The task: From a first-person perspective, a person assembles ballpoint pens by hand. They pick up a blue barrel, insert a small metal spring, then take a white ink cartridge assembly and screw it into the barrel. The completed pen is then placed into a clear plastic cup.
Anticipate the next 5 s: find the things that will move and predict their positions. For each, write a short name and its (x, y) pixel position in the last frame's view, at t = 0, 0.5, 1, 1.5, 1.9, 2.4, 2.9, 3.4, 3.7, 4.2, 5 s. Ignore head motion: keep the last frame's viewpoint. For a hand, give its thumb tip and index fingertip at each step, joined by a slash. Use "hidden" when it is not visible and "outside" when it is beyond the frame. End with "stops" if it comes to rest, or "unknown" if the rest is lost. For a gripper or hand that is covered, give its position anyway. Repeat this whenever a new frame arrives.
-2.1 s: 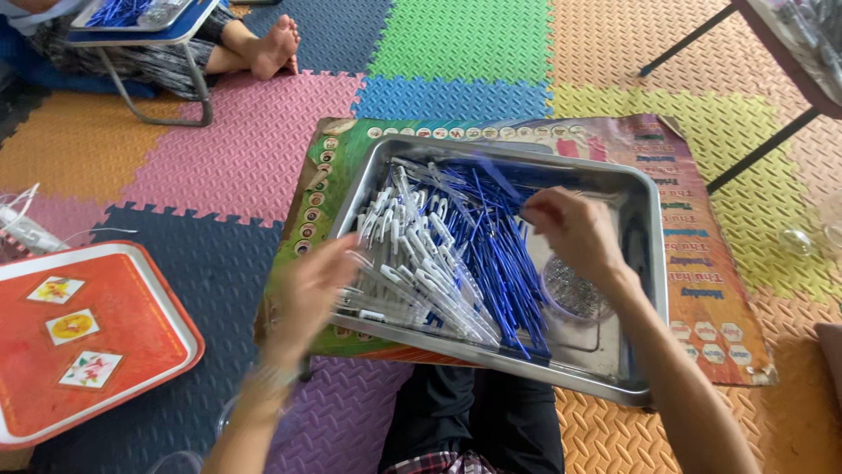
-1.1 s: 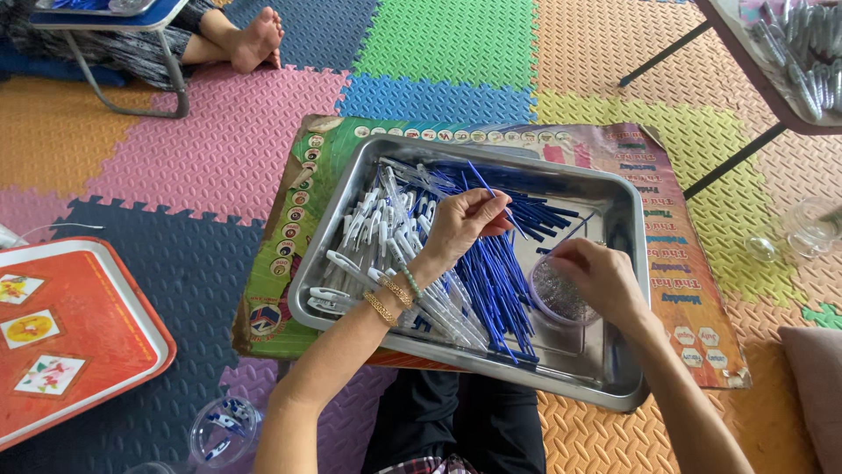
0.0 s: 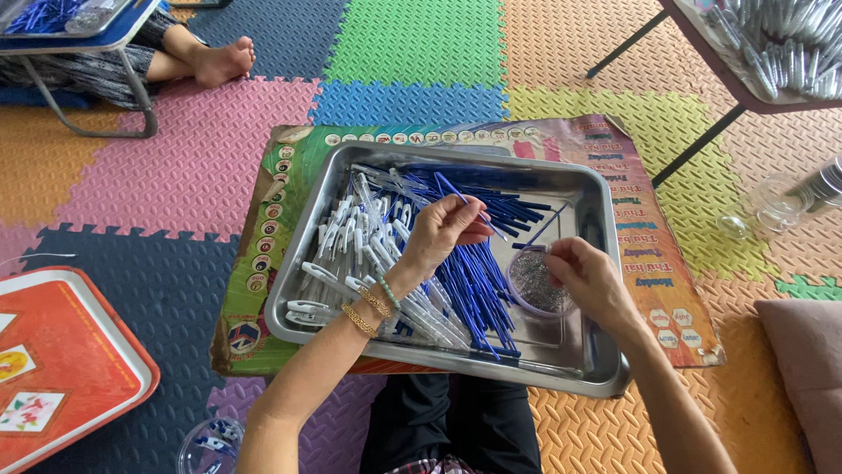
blue ink refill: (470, 205) (466, 200) (474, 205) (477, 200) (469, 192) (462, 189) (446, 176) (417, 161) (389, 150) (432, 156) hidden
left hand: (476, 206)/(484, 207) (471, 199)/(479, 199) (480, 209)/(490, 207) (485, 218)/(495, 206) (481, 208)/(485, 193) (474, 203)/(476, 186) (460, 187)/(460, 171) (430, 169)/(430, 153) (398, 150)/(395, 133) (444, 171)/(450, 152) (464, 192)/(466, 169)
right hand: (548, 262)/(545, 256) (517, 265)/(514, 256) (513, 264)/(507, 255) (502, 240)/(501, 234) (516, 226)/(515, 223) (516, 232)/(514, 228) (472, 243)/(468, 239) (445, 282)/(442, 272) (464, 252)/(466, 239) (468, 242)/(463, 233) (544, 275)/(545, 266)

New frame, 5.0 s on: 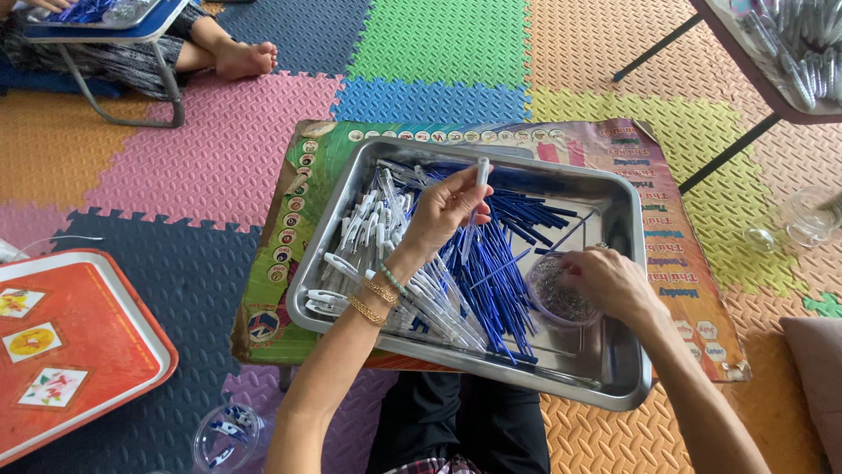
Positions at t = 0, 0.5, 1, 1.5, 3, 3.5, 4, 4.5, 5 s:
clear pen barrel with white clip: (475, 207) (480, 216) (484, 218) (499, 237) (481, 212) (483, 215) (488, 227) (488, 228) (495, 226)
dark blue pen plunger: hidden hidden hidden hidden hidden (550, 219) (553, 187) (558, 181) (561, 181)
small metal spring: hidden hidden (561, 260) (557, 211) hidden hidden hidden hidden hidden
left hand: (484, 191)/(487, 168) (493, 203)/(495, 179) (496, 206)/(499, 184) (509, 232)/(522, 218) (490, 201)/(497, 189) (496, 209)/(502, 197) (498, 217)/(509, 202) (501, 232)/(513, 209) (501, 224)/(518, 208)
right hand: (560, 279)/(561, 269) (566, 292)/(560, 279) (572, 263)/(566, 257) (580, 219)/(573, 210) (541, 236)/(542, 231) (549, 228)/(546, 215) (552, 196)/(570, 155) (563, 184)/(583, 162) (571, 179)/(593, 157)

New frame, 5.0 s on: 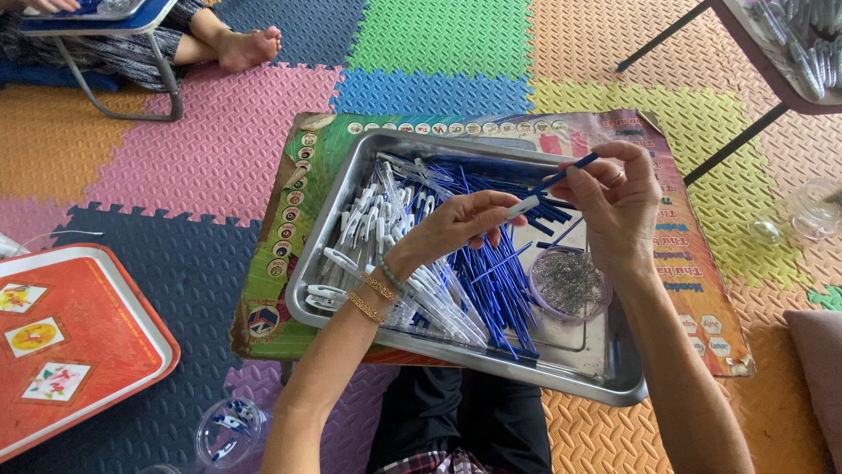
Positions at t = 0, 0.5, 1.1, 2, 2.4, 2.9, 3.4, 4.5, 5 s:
dark blue pen plunger: (566, 174) (576, 174) (575, 177) (561, 162) (554, 164) (551, 157) (536, 171) (541, 175) (542, 180)
right hand: (575, 171)/(599, 149) (587, 172)/(613, 153) (587, 175)/(603, 160) (562, 160)/(577, 143) (554, 161)/(568, 144) (554, 151)/(565, 138) (546, 155)/(541, 145) (546, 163)/(543, 168) (541, 169)/(559, 159)

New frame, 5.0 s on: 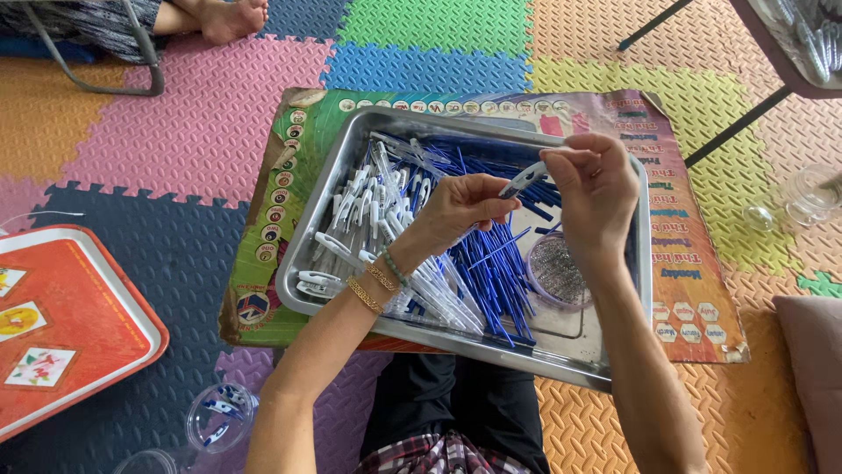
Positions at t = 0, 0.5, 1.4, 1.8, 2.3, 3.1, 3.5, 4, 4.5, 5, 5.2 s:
clear pen barrel with white clip: (503, 198) (496, 195) (504, 195) (468, 168) (491, 197) (491, 205) (493, 212) (507, 210) (496, 204) stops
dark blue pen plunger: (547, 165) (548, 173) (555, 170) (498, 120) (531, 159) (528, 166) (532, 171) (556, 166) (533, 169) (539, 173) (544, 171)
left hand: (510, 208)/(516, 190) (504, 210)/(507, 187) (516, 207)/(516, 184) (473, 160)/(479, 147) (493, 183)/(515, 173) (501, 185)/(518, 194) (506, 187)/(522, 202) (528, 178)/(542, 191) (511, 175)/(523, 192) (513, 180)/(522, 199) (515, 181)/(525, 199)
right hand: (548, 152)/(566, 141) (550, 173)/(588, 141) (547, 154)/(570, 147) (570, 150)/(577, 145) (547, 167)/(549, 146) (536, 153)/(546, 144) (537, 158)/(548, 153) (564, 149)/(578, 145) (531, 165)/(549, 150) (532, 169)/(543, 158) (543, 166)/(561, 148)

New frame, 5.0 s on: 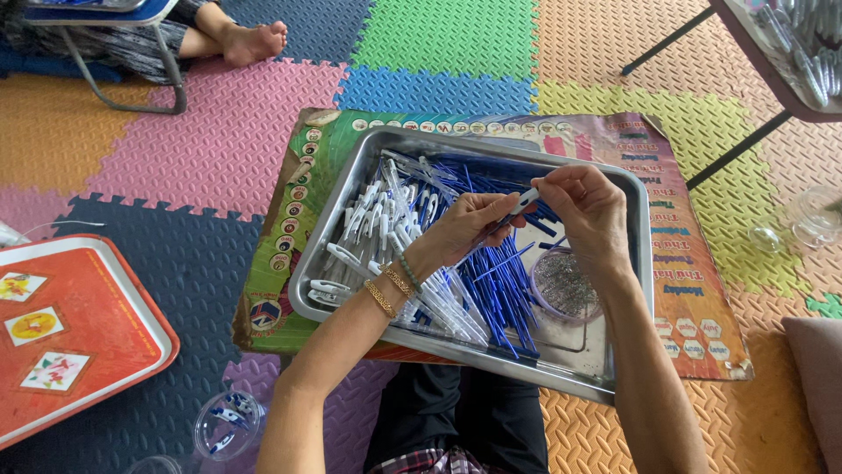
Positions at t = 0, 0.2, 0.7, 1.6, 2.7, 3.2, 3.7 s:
clear pen barrel with white clip: (500, 222) (503, 220) (500, 222) (79, 303) hidden hidden hidden
dark blue pen plunger: (539, 190) (544, 188) (536, 191) outside hidden hidden hidden
blue ink refill: (504, 262) (504, 262) (504, 262) (504, 262) (504, 262) (507, 261) (510, 242)
left hand: (515, 196)/(523, 214) (517, 197)/(526, 214) (512, 198)/(524, 213) (63, 297)/(43, 289) (320, 246)/(321, 230) (506, 271)/(509, 257) (509, 249)/(523, 242)
right hand: (533, 185)/(543, 175) (543, 183)/(560, 167) (541, 187)/(546, 178) (535, 246)/(533, 235) (521, 240)/(520, 234) (567, 249)/(564, 243) (554, 268)/(555, 259)

